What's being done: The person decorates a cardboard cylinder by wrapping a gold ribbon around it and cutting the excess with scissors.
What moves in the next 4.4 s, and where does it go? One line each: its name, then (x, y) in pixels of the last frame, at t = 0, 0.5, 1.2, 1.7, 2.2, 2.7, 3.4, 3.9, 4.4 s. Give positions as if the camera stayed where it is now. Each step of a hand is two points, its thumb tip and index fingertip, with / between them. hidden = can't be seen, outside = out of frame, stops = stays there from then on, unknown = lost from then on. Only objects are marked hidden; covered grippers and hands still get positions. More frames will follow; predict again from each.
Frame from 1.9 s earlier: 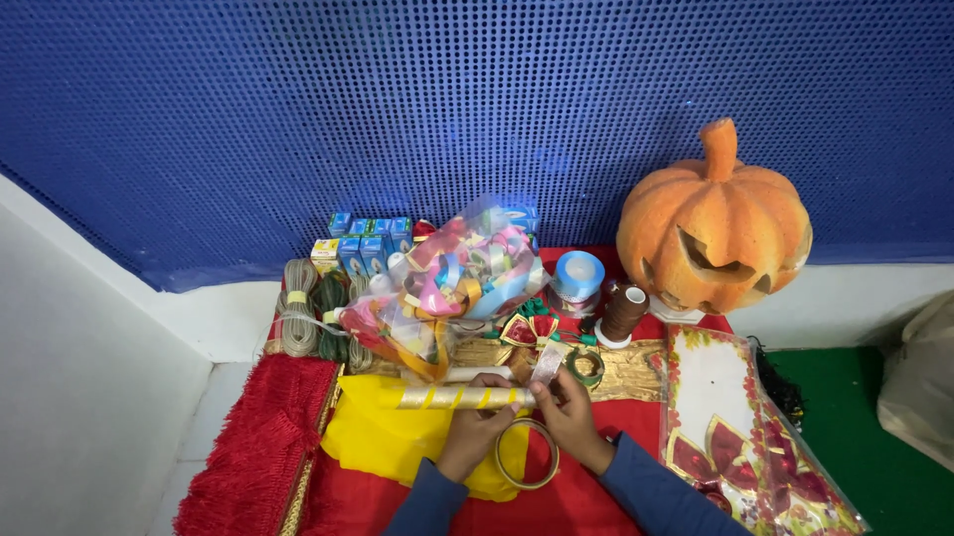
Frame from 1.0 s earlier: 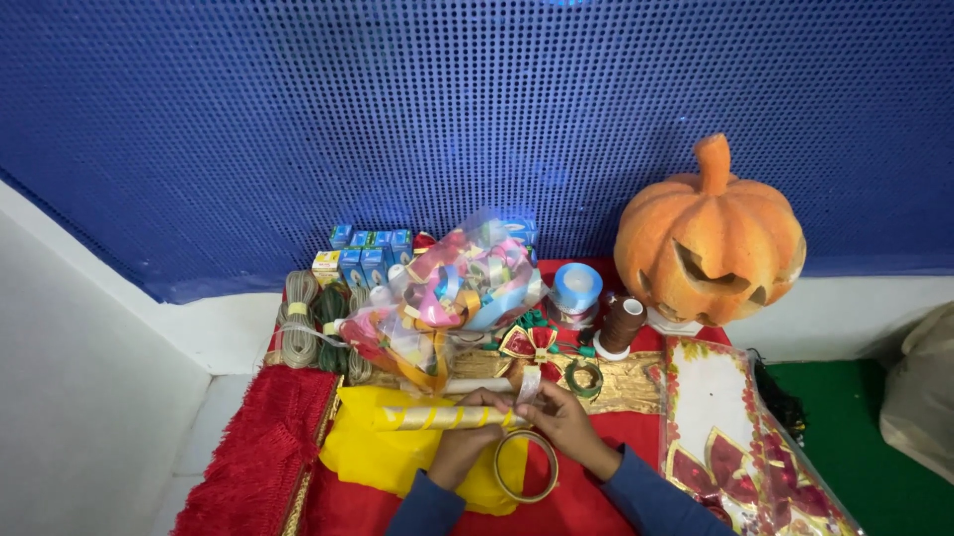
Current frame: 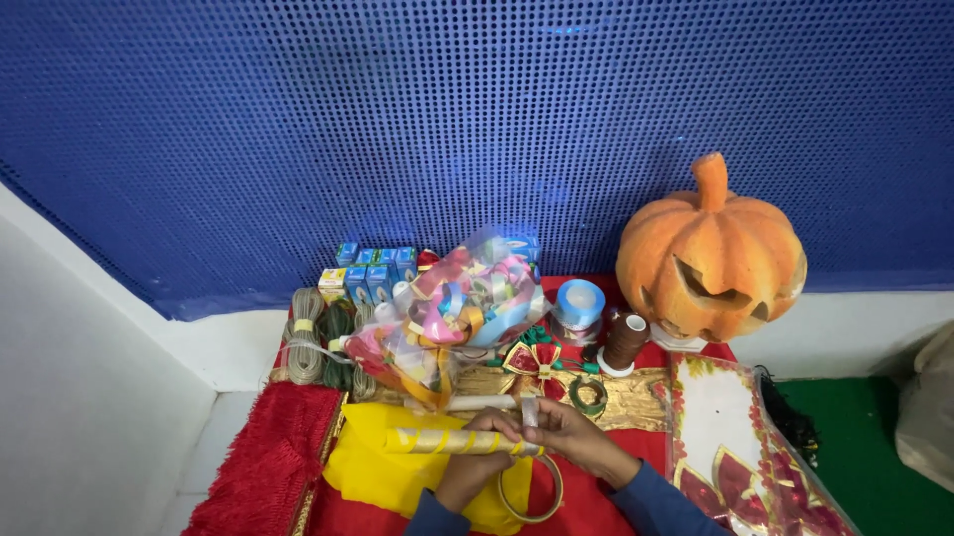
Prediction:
yellow cylinder wrapped in gold ribbon: (461, 442) (462, 422) (451, 414) (454, 420) (457, 423) (457, 424) (458, 436) (459, 439) (457, 447)
left hand: (510, 460)/(510, 443) (516, 445)/(504, 396) (512, 426)/(509, 417) (517, 434)/(512, 419) (514, 439)/(508, 424) (512, 439)/(507, 415) (511, 450)/(507, 430) (515, 448)/(507, 433) (515, 453)/(509, 439)

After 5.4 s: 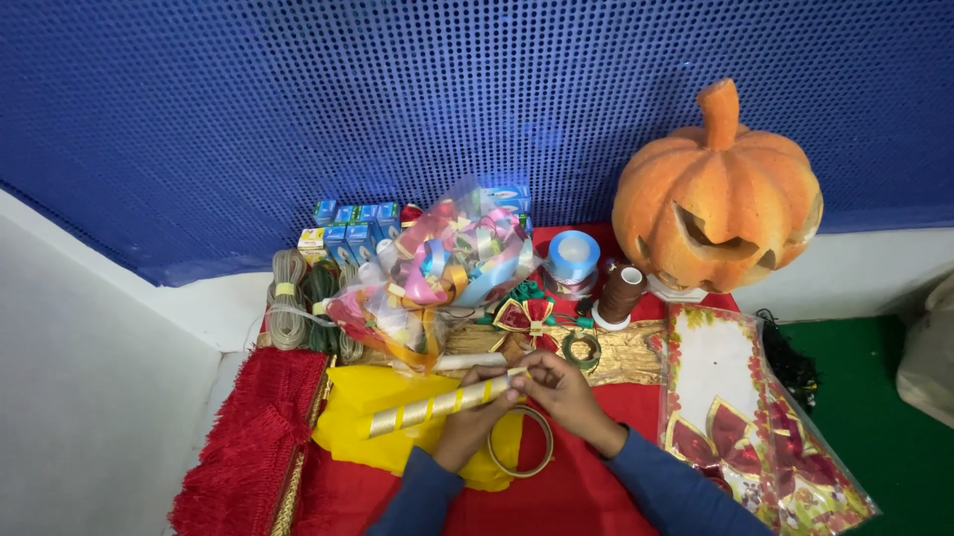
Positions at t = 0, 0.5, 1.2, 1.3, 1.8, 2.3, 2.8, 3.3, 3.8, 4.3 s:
yellow cylinder wrapped in gold ribbon: (443, 405) (446, 415) (456, 441) (445, 431) (440, 413) (463, 449) (458, 445) (442, 426) (447, 433) (447, 434)
right hand: (519, 384)/(517, 369) (519, 387)/(518, 375) (523, 390)/(516, 388) (522, 388)/(517, 391) (537, 380)/(534, 375) (516, 394)/(526, 387) (523, 388)/(521, 386) (529, 377)/(527, 375) (559, 344)/(558, 339) (571, 377)/(565, 376)

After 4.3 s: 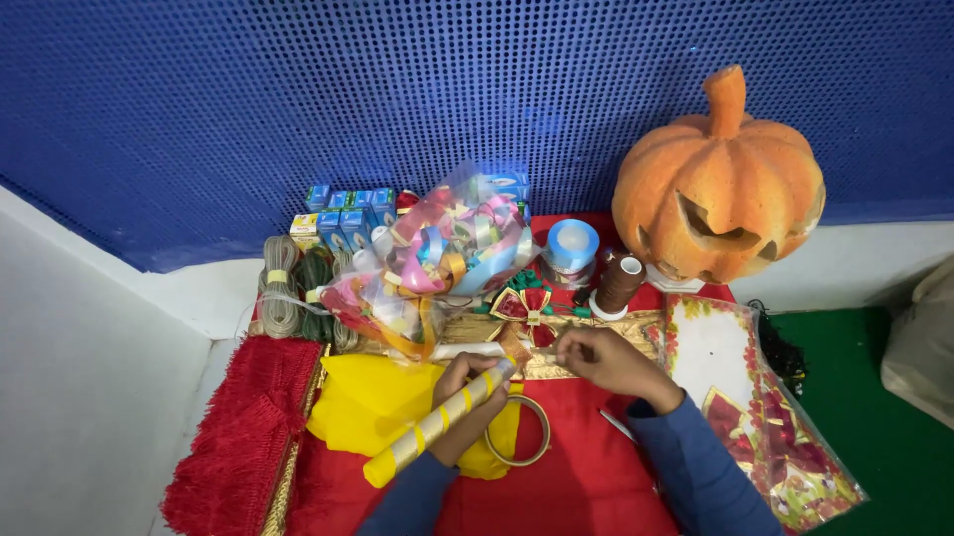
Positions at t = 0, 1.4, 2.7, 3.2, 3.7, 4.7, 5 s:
yellow cylinder wrapped in gold ribbon: (443, 420) (433, 403) (444, 389) (445, 389) (447, 382) (454, 413) (453, 416)
left hand: (504, 384)/(494, 369) (502, 389)/(492, 377) (508, 384)/(506, 379) (509, 384)/(506, 380) (507, 380)/(505, 378) (520, 406)/(516, 386) (522, 406)/(517, 379)
right hand: (567, 363)/(561, 362) (552, 362)/(530, 352) (525, 381)/(523, 378) (527, 375)/(528, 372) (527, 373)/(526, 370) (529, 390)/(524, 374) (528, 391)/(519, 371)

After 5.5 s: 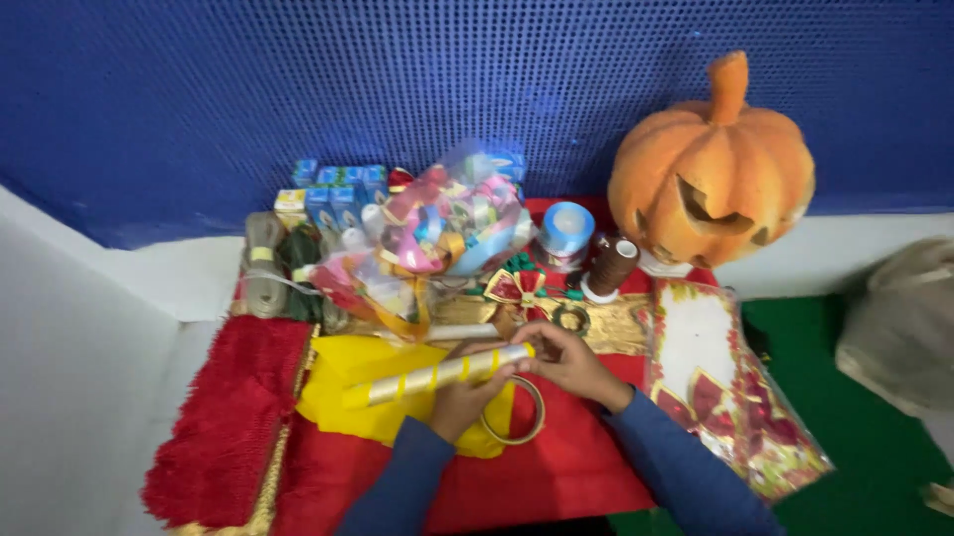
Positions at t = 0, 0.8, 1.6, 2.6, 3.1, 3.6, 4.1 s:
yellow cylinder wrapped in gold ribbon: (441, 375) (463, 386) (507, 415) (443, 376) (470, 404) stops
black-handled scissors: hidden (639, 436) (648, 429) (664, 436) (610, 410) (601, 419) (597, 433)
left hand: (516, 372)/(506, 352) (522, 377)/(514, 361) (551, 414)/(554, 392) (510, 359)/(502, 341) (530, 377)/(518, 354) (536, 382)/(523, 358) (530, 376)/(516, 353)
right hand: (519, 368)/(515, 339) (789, 425)/(795, 405) (674, 452)/(676, 439) (676, 465)/(681, 438) (571, 437)/(585, 413) (553, 429)/(572, 414) (548, 440)/(567, 426)

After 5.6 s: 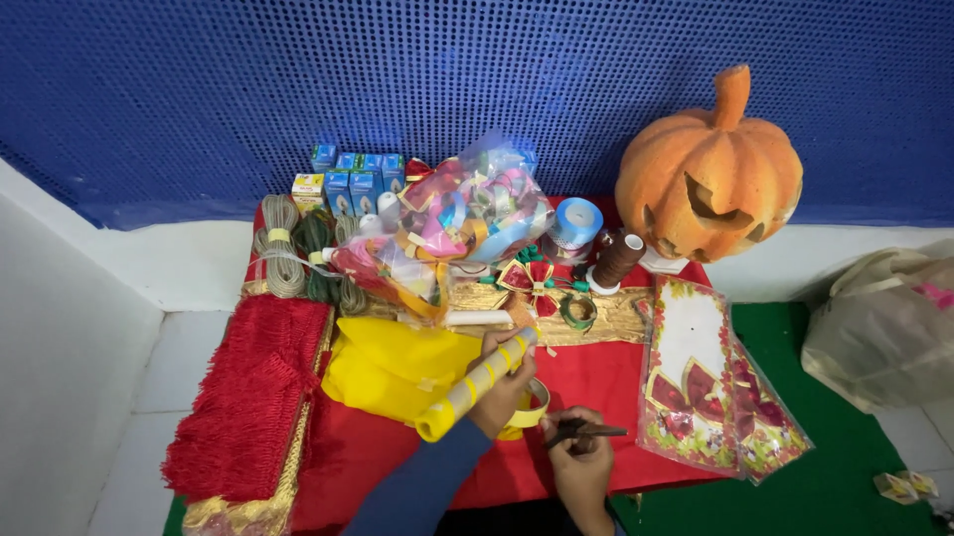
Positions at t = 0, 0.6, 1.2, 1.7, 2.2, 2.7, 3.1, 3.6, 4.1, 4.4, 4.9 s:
yellow cylinder wrapped in gold ribbon: (479, 383) (466, 369) (475, 365) (491, 383) (446, 356) stops
roll of yellowish tape: (526, 404) (534, 399) (533, 401) (541, 402) (521, 383) stops
black-handled scissors: (581, 430) (607, 395) (610, 404) (613, 395) (588, 443) (568, 445) (569, 443) (567, 444) (567, 441) (567, 440) (591, 427)
small piece of tape: hidden hidden hidden hidden hidden hidden hidden hidden hidden (549, 376) (580, 359)
left hand: (532, 356)/(518, 336) (527, 354)/(517, 343) (535, 358)/(525, 342) (547, 364)/(531, 347) (512, 342)/(504, 330) stops
right hand: (545, 427)/(564, 416) (566, 410)/(576, 397) (559, 417)/(579, 401) (570, 411)/(585, 394) (576, 493)/(575, 450) (555, 497)/(564, 460) (561, 490)/(564, 470) (564, 489)/(561, 471) (566, 487)/(561, 469) (565, 483)/(561, 470) (577, 465)/(580, 445)

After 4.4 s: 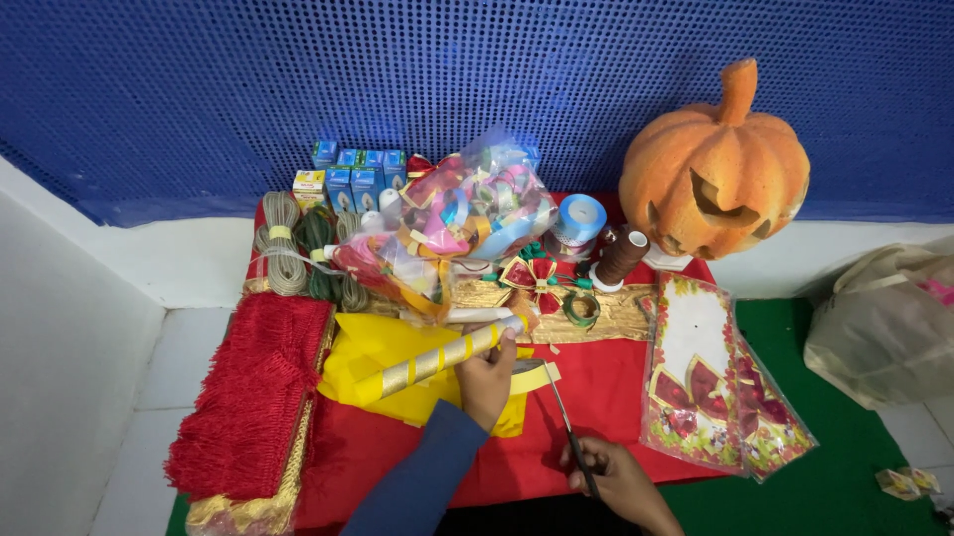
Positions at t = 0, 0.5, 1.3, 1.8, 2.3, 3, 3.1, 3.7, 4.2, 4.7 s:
yellow cylinder wrapped in gold ribbon: (444, 357) (443, 355) (450, 349) (453, 350) (455, 355) (445, 332) (447, 321) (444, 320) (455, 326) (454, 326)
black-handled scissors: (571, 435) (595, 421) (611, 423) (628, 404) stops
small piece of tape: (553, 371) (583, 354) (553, 402) (553, 400) (550, 403) (578, 292) (575, 296) (541, 321) (538, 331) (536, 333)
left hand: (512, 337)/(500, 329) (510, 337)/(502, 330) (517, 337)/(508, 325) (522, 342)/(513, 322) (524, 343)/(513, 322) (517, 337)/(514, 329) (512, 331)/(504, 352) (509, 335)/(501, 353) (521, 339)/(517, 336) (518, 341)/(514, 341)
right hand: (569, 478)/(564, 465) (580, 460)/(584, 440) (634, 444)/(625, 409) (575, 408)/(572, 379) (559, 406)/(564, 398) (589, 295)/(587, 287) (585, 295)/(578, 292) (542, 321)/(531, 296) (539, 326)/(527, 300) (536, 328)/(524, 300)

